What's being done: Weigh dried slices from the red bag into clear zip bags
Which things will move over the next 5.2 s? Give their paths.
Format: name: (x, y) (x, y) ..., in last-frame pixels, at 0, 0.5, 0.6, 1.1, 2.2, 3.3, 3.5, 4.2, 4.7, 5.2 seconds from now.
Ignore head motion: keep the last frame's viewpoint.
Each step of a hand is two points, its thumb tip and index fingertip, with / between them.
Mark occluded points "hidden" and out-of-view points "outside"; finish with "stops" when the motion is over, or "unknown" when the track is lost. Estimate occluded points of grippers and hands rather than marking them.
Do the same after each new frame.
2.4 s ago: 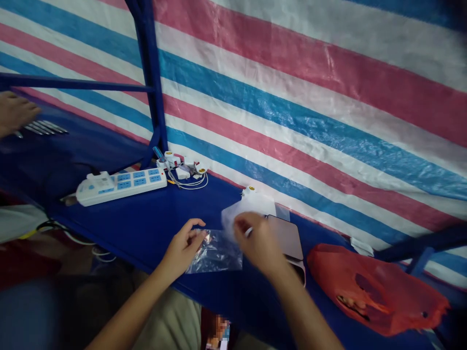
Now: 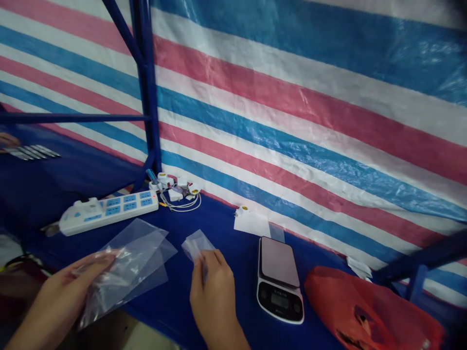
clear zip bag: (128, 275) (157, 283) (161, 288) hidden hidden hidden hidden hidden hidden hidden
clear zip bag: (131, 255) (159, 263) (165, 265) hidden hidden hidden hidden hidden hidden hidden
stack of clear zip bags: (198, 247) (201, 245) (196, 248) (216, 254) (226, 249) stops
clear zip bag: hidden hidden hidden hidden hidden (259, 267) (280, 303) (288, 349) outside outside
left hand: (117, 256)/(115, 253) (146, 263)/(153, 252) (159, 267)/(167, 255) (202, 250)/(206, 242) (214, 242)/(212, 231) (257, 260)/(257, 250) (301, 287)/(296, 278) (323, 341)/(318, 329) (308, 336)/(306, 341) (299, 348)/(302, 342)
right hand: (203, 260)/(194, 266) (202, 251)/(197, 258) (201, 255)/(194, 261) (218, 255)/(213, 262) (224, 254)/(221, 252) (270, 266)/(265, 261) (316, 293)/(313, 277) (327, 340)/(323, 338) (321, 347)/(318, 339) outside

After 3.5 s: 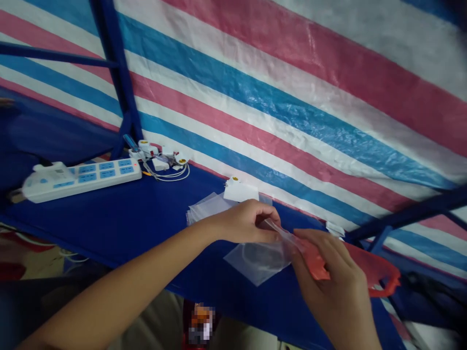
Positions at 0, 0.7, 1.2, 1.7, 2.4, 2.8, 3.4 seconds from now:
clear zip bag: (261, 256) (266, 290) (266, 300) (259, 306) (275, 316) (287, 316) (280, 304)
left hand: (282, 241)/(278, 235) (297, 283)/(294, 274) (285, 279)/(282, 283) (276, 288)/(279, 284) (282, 345)/(293, 330) (289, 318)/(298, 325) (279, 306)/(281, 289)
right hand: (296, 246)/(295, 233) (300, 281)/(297, 280) (294, 287)/(293, 281) (287, 291)/(283, 292) (307, 312)/(295, 304) (314, 307)/(303, 290) (305, 290)/(299, 288)

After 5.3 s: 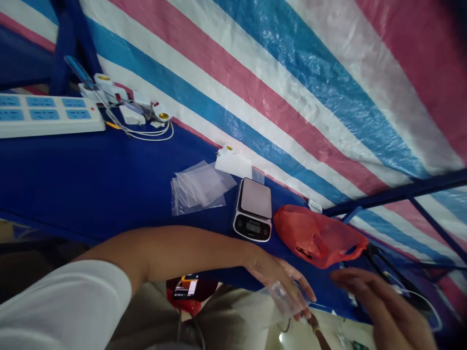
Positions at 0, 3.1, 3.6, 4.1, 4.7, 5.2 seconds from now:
clear zip bag: (276, 301) (266, 295) (265, 292) (266, 290) (269, 292) (273, 291)
handful of dried slices: hidden hidden hidden hidden (323, 267) (297, 275)
left hand: (301, 309)/(312, 305) (302, 306)/(308, 296) (300, 300)/(307, 291) (303, 293)/(306, 283) (299, 297)/(306, 286) (295, 306)/(305, 290)

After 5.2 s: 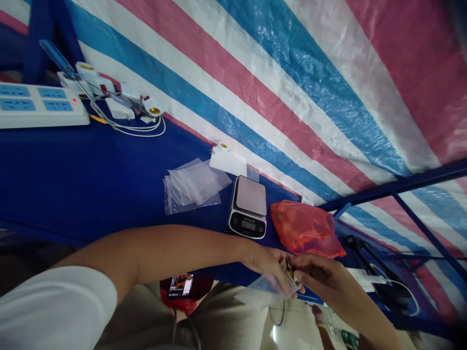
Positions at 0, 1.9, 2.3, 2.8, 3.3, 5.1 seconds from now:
clear zip bag: (269, 288) hidden (262, 205) (261, 208) (263, 208) (258, 203)
handful of dried slices: (292, 271) hidden (262, 199) stops
pale dried slices with dark rind: hidden hidden (283, 239) (282, 249) (279, 244) hidden
right hand: (295, 270)/(291, 271) (308, 245)/(307, 241) (280, 234)/(279, 233) (280, 251)/(284, 244) (282, 247)/(283, 244) (285, 235)/(287, 259)

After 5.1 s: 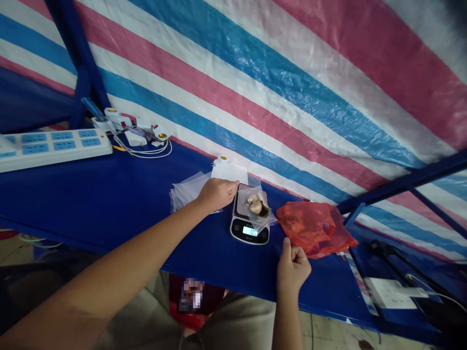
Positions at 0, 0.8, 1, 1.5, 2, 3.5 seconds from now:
clear zip bag: (255, 207) (261, 212) (263, 215) (298, 239) (289, 255) (284, 265)
pale dried slices with dark rind: hidden (288, 241) (287, 249) (339, 265) (317, 267) (298, 258)
left hand: (238, 184)/(225, 197) (253, 225)/(275, 204) (257, 234)/(285, 216) (307, 264)/(323, 231) (302, 290)/(303, 244) (288, 279)/(296, 257)
right hand: (287, 239)/(292, 264) (294, 243)/(295, 246) (293, 252)/(293, 253) (346, 271)/(351, 273) (321, 267)/(321, 269) (312, 271)/(297, 254)

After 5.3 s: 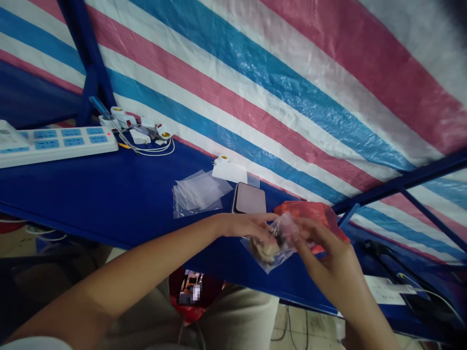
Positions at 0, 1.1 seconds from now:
clear zip bag: (271, 244) (251, 200)
handful of dried slices: (264, 249) (247, 196)
pale dried slices with dark rind: (278, 236) (256, 198)
left hand: (277, 249)/(288, 230) (237, 179)/(234, 178)
right hand: (294, 239)/(291, 223) (290, 239)/(288, 244)

